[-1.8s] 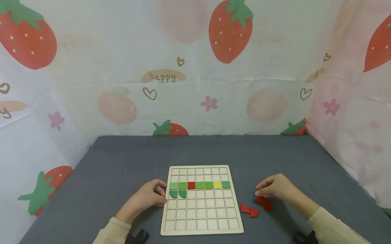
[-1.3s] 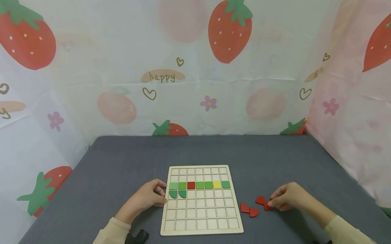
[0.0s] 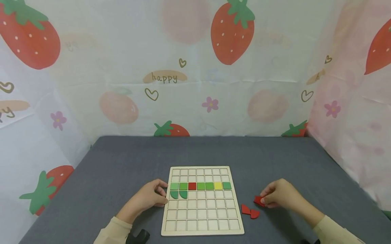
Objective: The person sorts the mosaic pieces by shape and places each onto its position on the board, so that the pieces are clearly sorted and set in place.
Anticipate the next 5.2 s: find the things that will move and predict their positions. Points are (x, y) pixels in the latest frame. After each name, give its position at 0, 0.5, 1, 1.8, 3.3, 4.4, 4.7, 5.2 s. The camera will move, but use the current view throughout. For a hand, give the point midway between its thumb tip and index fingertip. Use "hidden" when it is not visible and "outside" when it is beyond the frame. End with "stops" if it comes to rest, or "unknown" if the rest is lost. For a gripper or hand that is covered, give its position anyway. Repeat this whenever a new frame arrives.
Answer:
red quarter-circle mosaic piece: (261, 202) (226, 193) (207, 192) (193, 194) stops
right hand: (254, 195) (223, 188) (205, 185) (193, 188) (226, 181) (257, 194) (251, 194) (249, 197)

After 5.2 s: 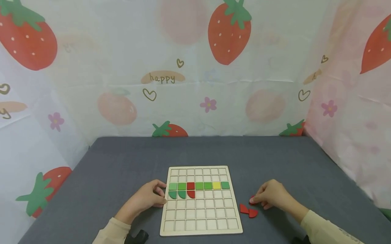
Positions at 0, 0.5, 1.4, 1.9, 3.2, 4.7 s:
red quarter-circle mosaic piece: (252, 200) (248, 199) (212, 191) (203, 193) stops
right hand: (247, 196) (244, 195) (210, 184) (201, 186) (199, 188) (236, 200)

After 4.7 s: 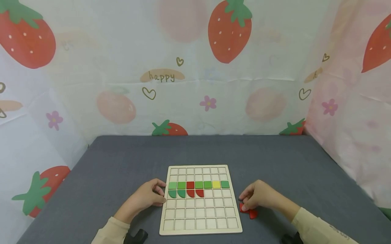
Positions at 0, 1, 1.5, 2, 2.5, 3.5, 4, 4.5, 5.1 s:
red quarter-circle mosaic piece: (243, 207) (245, 210) (242, 203) (237, 198) (225, 195) (212, 193) stops
right hand: (235, 200) (236, 201) (233, 196) (228, 191) (219, 187) (210, 187) (207, 187) (208, 187) (228, 187)

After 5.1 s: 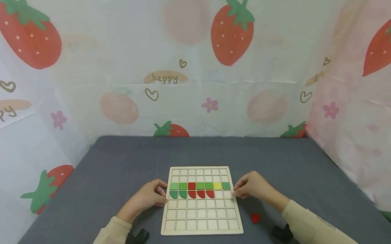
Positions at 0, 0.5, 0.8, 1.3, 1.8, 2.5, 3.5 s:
red quarter-circle mosaic piece: (255, 218) (255, 218) (255, 219) (255, 222) (254, 222) (251, 219) (224, 195)
right hand: (229, 188) (242, 199) (245, 206) (247, 212) (249, 215) (245, 210) (221, 188)

